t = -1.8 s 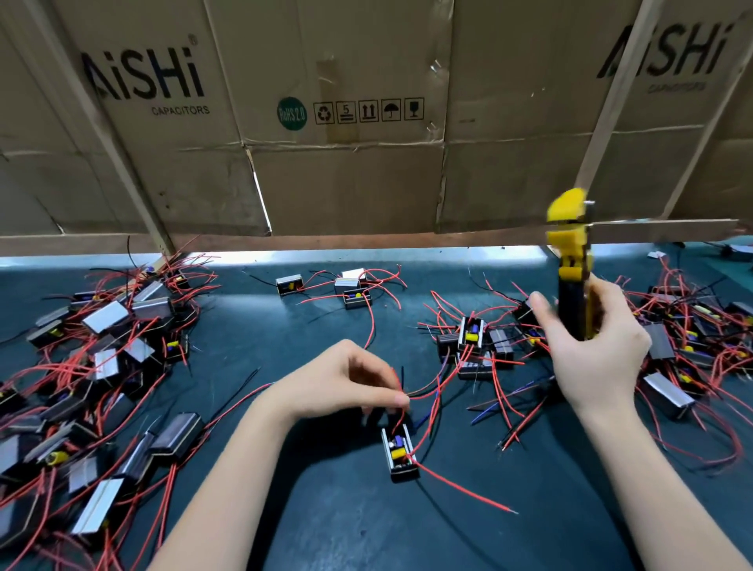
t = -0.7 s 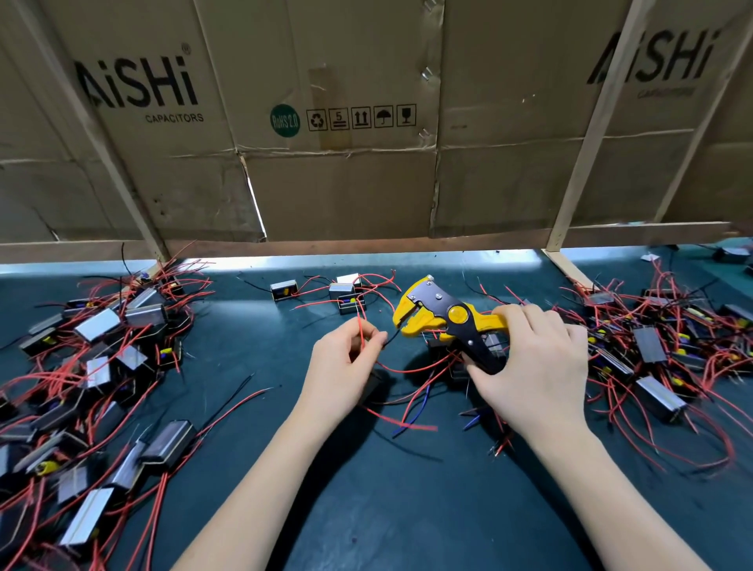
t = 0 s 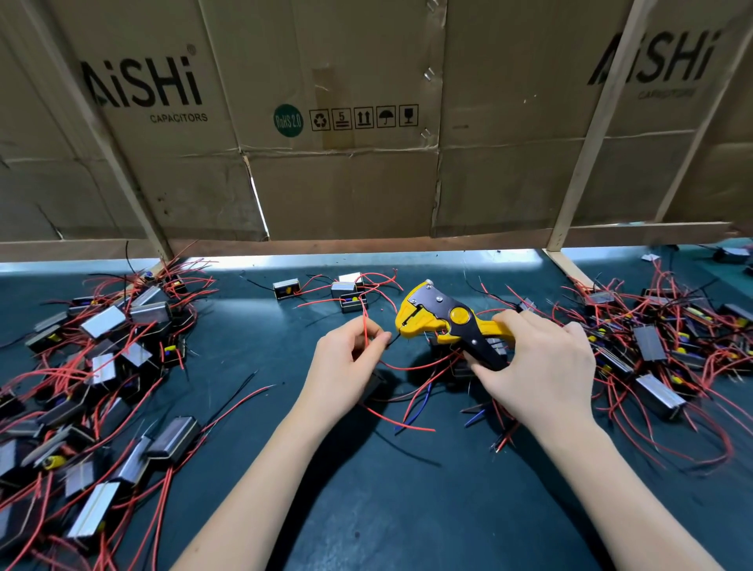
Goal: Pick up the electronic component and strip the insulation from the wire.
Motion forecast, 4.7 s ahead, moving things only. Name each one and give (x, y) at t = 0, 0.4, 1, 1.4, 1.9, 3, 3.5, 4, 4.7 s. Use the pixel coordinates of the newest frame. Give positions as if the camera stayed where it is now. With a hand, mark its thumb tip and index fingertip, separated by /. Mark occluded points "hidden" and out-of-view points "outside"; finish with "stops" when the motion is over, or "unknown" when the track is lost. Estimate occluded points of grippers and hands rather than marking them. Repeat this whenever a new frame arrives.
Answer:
yellow and black wire stripper: (458, 319) (466, 310) (455, 324) (454, 326) (465, 310) (481, 299) (478, 309) (480, 308) (532, 278)
black component with red and blue wires: hidden hidden hidden hidden hidden hidden hidden (195, 320) (361, 367)
left hand: (385, 334)/(382, 350) (379, 329)/(390, 359) (397, 352)/(388, 374) (395, 353)/(388, 374) (396, 351)/(395, 355) (292, 300)/(284, 288) (181, 343)/(154, 300) (212, 314)/(205, 312) (361, 344)/(365, 331)
right hand: (471, 350)/(499, 337) (475, 350)/(509, 318) (469, 360)/(489, 326) (469, 362)/(489, 337) (476, 338)/(506, 303) (477, 331)/(507, 299) (478, 347)/(503, 314) (481, 345)/(506, 311) (500, 308)/(527, 299)

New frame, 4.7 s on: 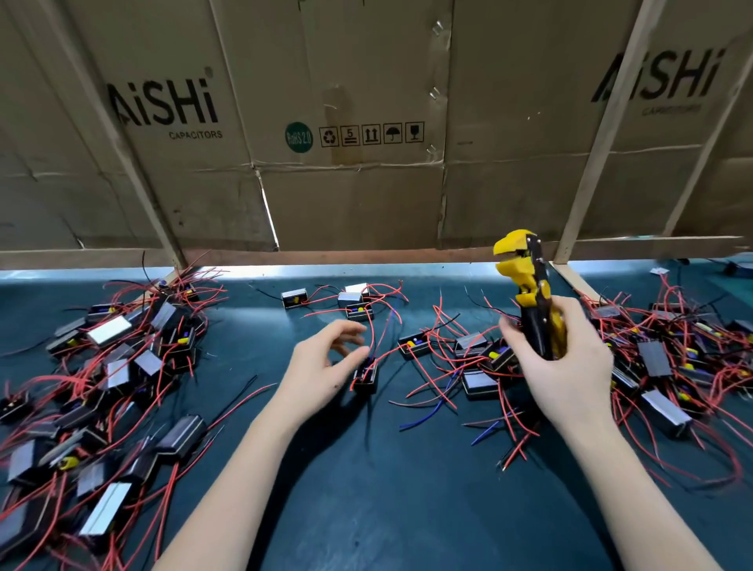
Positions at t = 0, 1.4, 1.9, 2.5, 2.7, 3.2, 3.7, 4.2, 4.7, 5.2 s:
yellow and black wire stripper: (533, 292) (486, 318) (466, 330) (466, 332) (464, 333) (463, 335) (471, 331) (457, 337) (459, 337) (473, 324)
black component with red and blue wires: (365, 377) (368, 403) hidden hidden hidden hidden hidden hidden hidden (365, 421)
left hand: (365, 354)/(369, 341) (398, 345)/(402, 372) (396, 343)/(397, 372) (396, 346)/(398, 375) (396, 346)/(398, 374) (397, 350)/(399, 380) (404, 353)/(401, 382) (397, 359)/(403, 390) (397, 358)/(397, 387) (410, 379)/(396, 388)
right hand: (502, 321)/(528, 313) (486, 352)/(521, 325) (474, 368)/(502, 334) (473, 370)/(499, 347) (473, 370)/(499, 350) (477, 370)/(502, 357) (475, 366)/(508, 341) (466, 369)/(493, 348) (471, 372)/(494, 355) (479, 348)/(514, 320)

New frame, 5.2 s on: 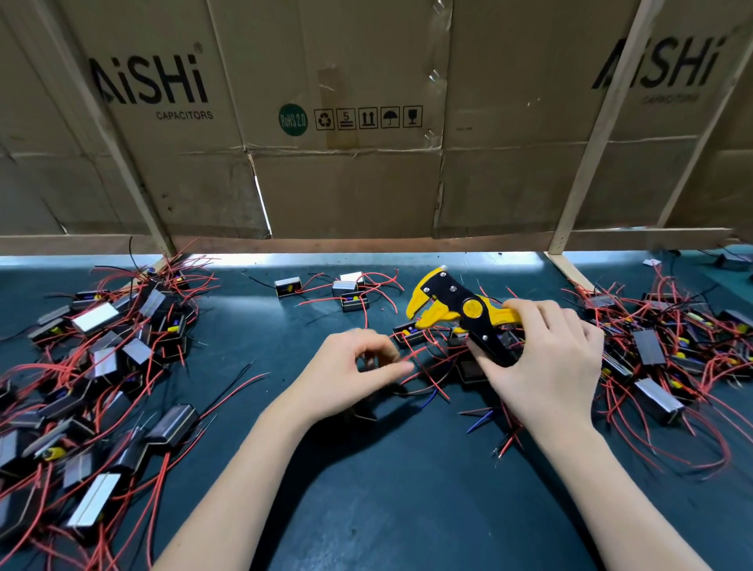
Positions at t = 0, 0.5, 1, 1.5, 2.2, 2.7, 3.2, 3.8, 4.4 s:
yellow and black wire stripper: (471, 312) (543, 276) (608, 263) (562, 271) (612, 271) (616, 262) (480, 310) (456, 332) (453, 336)
black component with red and blue wires: (362, 409) (381, 422) (438, 349) stops
silver and black wired component: hidden hidden hidden hidden (356, 359) (337, 330) (378, 367) (401, 387) (400, 382)
left hand: (407, 367)/(393, 376) (404, 419)/(373, 402) (340, 324)/(337, 284) (189, 347)/(174, 329) (376, 367)/(368, 340) (371, 332)/(375, 326) (393, 331)/(406, 342) (413, 399)/(405, 377) (401, 403)/(391, 372)
right hand: (477, 336)/(512, 309) (515, 302)/(553, 285) (559, 283)/(578, 282) (524, 297)/(549, 290) (564, 285)/(579, 268) (576, 273)/(581, 254) (488, 354)/(522, 320) (479, 367)/(506, 336) (482, 374)/(501, 339)

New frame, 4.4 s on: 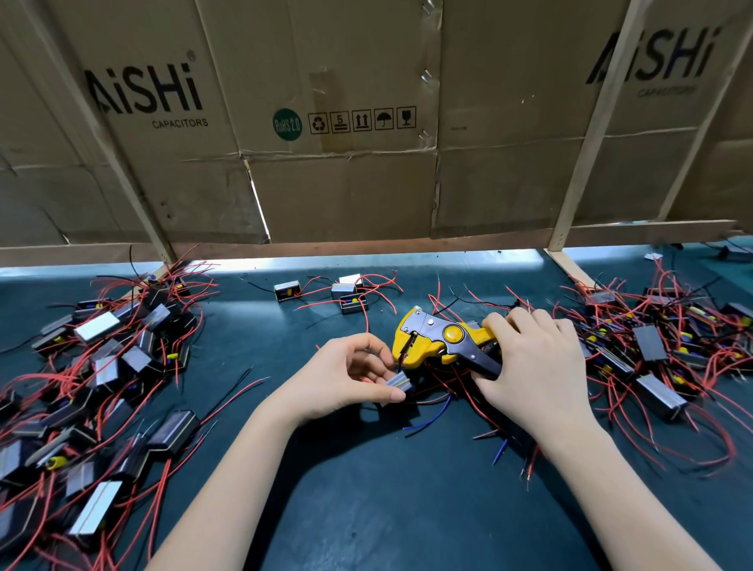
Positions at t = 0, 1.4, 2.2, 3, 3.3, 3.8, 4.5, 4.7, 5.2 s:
yellow and black wire stripper: (452, 337) (465, 326) (471, 313) (473, 315) (476, 314) (479, 311) (461, 321) (460, 322) (458, 330)
silver and black wired component: (399, 384) (405, 377) (384, 370) (383, 373) (383, 374) hidden hidden hidden (392, 390)
left hand: (399, 404)/(390, 374) (411, 358)/(409, 372) (401, 360)/(395, 366) (386, 346)/(386, 356) (395, 372)/(397, 370) (383, 342)/(385, 344) (402, 349)/(405, 354) (404, 351)/(405, 356) (401, 361)/(381, 348)
right hand: (482, 374)/(499, 339) (480, 360)/(513, 337) (475, 342)/(509, 318) (476, 346)/(509, 323) (478, 346)/(510, 320) (485, 346)/(519, 320) (482, 359)/(507, 324) (484, 356)/(507, 328) (480, 362)/(504, 342)

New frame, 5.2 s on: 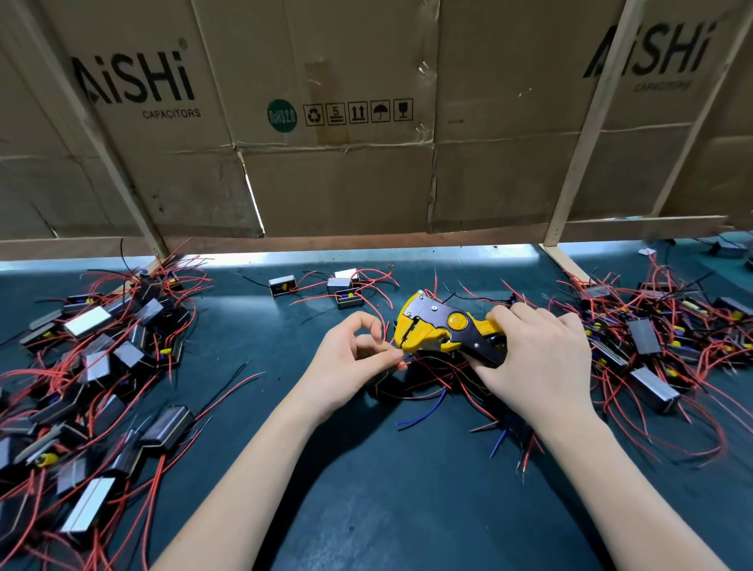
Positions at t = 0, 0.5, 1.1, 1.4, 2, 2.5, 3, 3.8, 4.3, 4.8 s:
yellow and black wire stripper: (455, 324) (461, 313) (503, 284) (502, 286) (500, 290) (512, 283) (498, 290) (458, 314) (514, 278) (468, 313)
silver and black wired component: (389, 384) (383, 381) (440, 379) (436, 386) (436, 386) (436, 386) (436, 386) hidden hidden hidden
gray component with long red wires: (167, 429) (167, 429) (167, 429) (167, 429) (175, 436) (321, 359) (330, 375) (312, 376) (329, 380) (334, 388)
left hand: (398, 355)/(378, 343) (401, 350)/(384, 344) (414, 381)/(426, 359) (294, 329)/(271, 333) (196, 429)/(209, 395) (315, 353)/(338, 349) (349, 343)/(347, 352) (333, 357)/(337, 346) (352, 335)/(352, 338) (370, 330)/(378, 336)
right hand: (477, 356)/(500, 336) (474, 342)/(505, 315) (498, 307)/(535, 286) (497, 306)/(533, 283) (501, 311)/(530, 283) (501, 301)/(537, 282) (490, 312)/(525, 289) (436, 323)/(464, 355) (485, 299)/(506, 307) (464, 342)/(500, 329)

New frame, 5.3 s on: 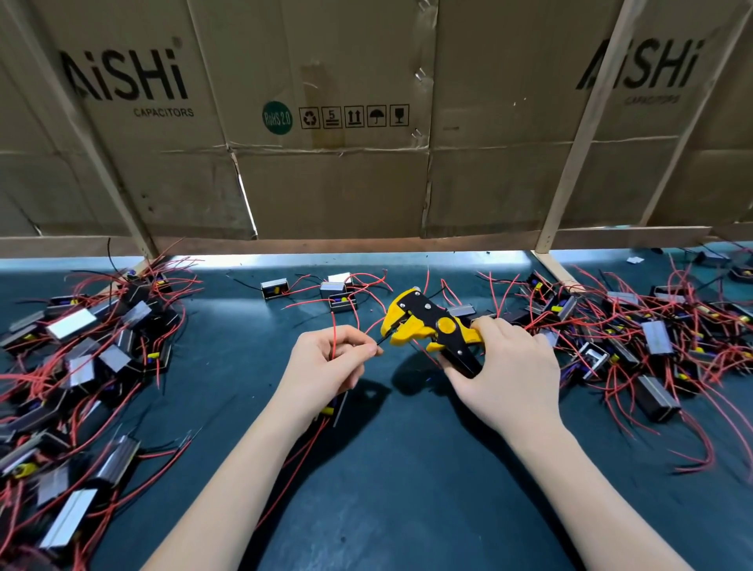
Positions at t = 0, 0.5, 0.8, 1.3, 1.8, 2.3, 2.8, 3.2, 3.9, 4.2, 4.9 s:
yellow and black wire stripper: (444, 328) (443, 331) (449, 328) (448, 324) (443, 328) (441, 330) (492, 300) (498, 298) (483, 308) (477, 312) (477, 313)
gray component with long red wires: (333, 407) (332, 408) (334, 405) (340, 416) (337, 417) (337, 417) (411, 370) (475, 365) stops
black and yellow component with red wires: hidden hidden hidden hidden hidden hidden (153, 358) (197, 359) (259, 360) (284, 361) (335, 372)
left hand: (369, 346)/(376, 357) (371, 349)/(377, 362) (364, 338)/(375, 345) (383, 343)/(382, 386) (379, 348)/(373, 387) (388, 351)/(378, 384) (405, 384)/(390, 333) (207, 340)/(183, 324) (190, 365)/(162, 360) (301, 375)/(286, 365) (309, 329)/(290, 349)
right hand: (437, 352)/(477, 348) (438, 358)/(474, 360) (445, 358)/(482, 353) (443, 349)/(481, 336) (441, 353)/(477, 347) (439, 354)/(478, 349) (481, 325)/(516, 315) (483, 323)/(516, 311) (474, 334)/(505, 319) (469, 340)/(502, 323) (469, 340)/(501, 324)

